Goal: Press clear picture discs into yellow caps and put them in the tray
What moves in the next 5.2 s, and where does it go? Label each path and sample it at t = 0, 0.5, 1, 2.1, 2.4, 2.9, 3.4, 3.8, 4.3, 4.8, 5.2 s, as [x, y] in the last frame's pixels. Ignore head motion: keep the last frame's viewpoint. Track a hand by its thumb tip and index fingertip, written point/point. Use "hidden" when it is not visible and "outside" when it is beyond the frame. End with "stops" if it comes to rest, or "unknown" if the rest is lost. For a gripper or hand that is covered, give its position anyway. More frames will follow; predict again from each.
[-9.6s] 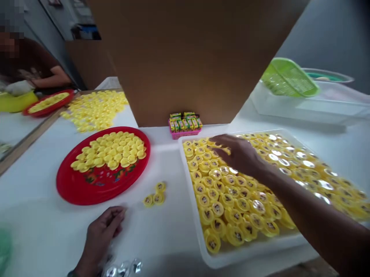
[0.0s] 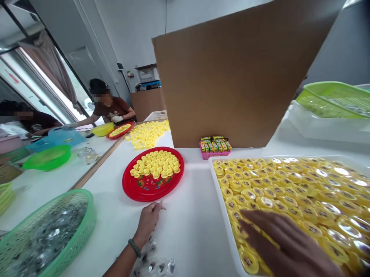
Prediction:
clear picture disc: hidden hidden hidden [171, 251] [162, 235] [157, 226] [154, 221] [154, 222] [155, 221] [152, 217] [151, 217]
left hand: [161, 201]/[163, 209] [154, 177]/[154, 173] [158, 178]/[155, 177] [163, 218]/[163, 214] [159, 235]/[164, 224] [155, 229]/[159, 223] [152, 219]/[157, 213] [153, 220]/[155, 219] [153, 222]/[157, 220] [148, 216]/[150, 214] [147, 214]/[149, 213]

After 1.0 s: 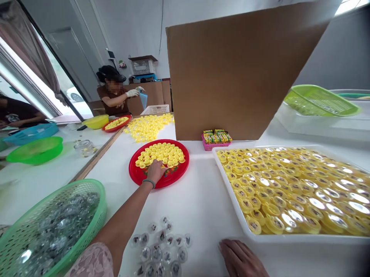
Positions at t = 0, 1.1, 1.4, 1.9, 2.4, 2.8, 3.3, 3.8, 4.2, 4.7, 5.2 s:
clear picture disc: hidden [188, 227] [181, 213] [177, 205] [173, 202] [172, 203] [174, 202] [170, 199] [169, 199] [178, 200] [176, 205]
left hand: [166, 168]/[163, 167] [178, 200]/[177, 197] [180, 212]/[182, 205] [176, 207]/[177, 204] [172, 200]/[174, 196] [172, 201]/[173, 201] [173, 203]/[176, 201] [168, 198]/[167, 197] [167, 196]/[167, 196] [166, 194]/[168, 192] [173, 201]/[174, 200]

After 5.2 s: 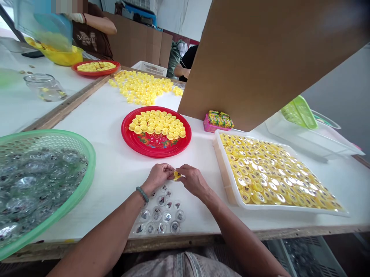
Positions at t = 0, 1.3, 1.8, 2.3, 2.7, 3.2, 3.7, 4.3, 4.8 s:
yellow plastic cap: [176, 175] [181, 179] [181, 179] [181, 179] [181, 180] stops
clear picture disc: [177, 175] [182, 178] [182, 179] [181, 179] [181, 179] [181, 180] [180, 180] [189, 178] [185, 178]
left hand: [174, 171]/[175, 171] [185, 176]/[180, 174] [184, 177]/[181, 176] [182, 177]/[180, 177] [181, 177]/[180, 177] [180, 178]/[180, 178] [180, 178]/[181, 178] [180, 174]/[180, 175] [187, 177]/[186, 177]
right hand: [180, 177]/[175, 175] [184, 181]/[180, 174] [183, 184]/[179, 177] [183, 183]/[179, 176] [184, 183]/[180, 176] [184, 184]/[182, 176] [184, 182]/[180, 181] [187, 182]/[187, 174] [186, 181]/[186, 172]

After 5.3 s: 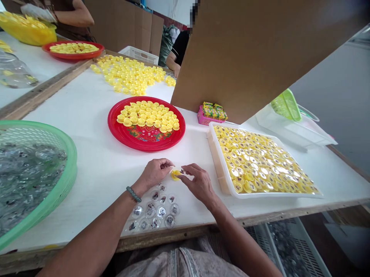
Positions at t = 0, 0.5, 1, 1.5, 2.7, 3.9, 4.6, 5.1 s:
yellow plastic cap: [175, 175] [176, 175] [177, 175] [180, 177] [191, 170] stops
clear picture disc: [182, 171] [178, 174] [178, 174] [179, 175] [191, 168] stops
yellow plastic cap: hidden hidden hidden hidden [162, 129] [175, 172] stops
clear picture disc: hidden hidden hidden hidden hidden hidden [182, 207] [182, 199]
left hand: [174, 168]/[175, 168] [176, 171]/[177, 172] [180, 173]/[176, 173] [180, 172]/[176, 171] [165, 155]/[165, 160] [168, 168]/[169, 166] [175, 177]/[177, 172] [175, 176]/[177, 166]
right hand: [180, 176]/[180, 169] [178, 178]/[176, 172] [178, 178]/[175, 174] [179, 177]/[177, 172] [162, 132]/[162, 127] [177, 174]/[176, 172] [182, 201]/[178, 197] [175, 201]/[173, 192]

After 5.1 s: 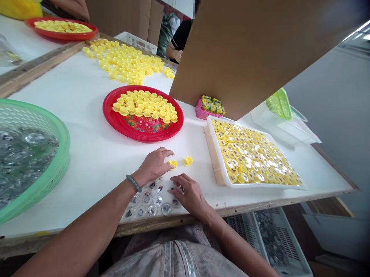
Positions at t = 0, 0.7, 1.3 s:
clear picture disc: [180, 188] [186, 172] [188, 166]
left hand: [173, 166]/[175, 156] [190, 169]/[186, 171] [192, 163]/[191, 164]
right hand: [172, 190]/[170, 182] [189, 176]/[187, 168] [188, 170]/[188, 161]

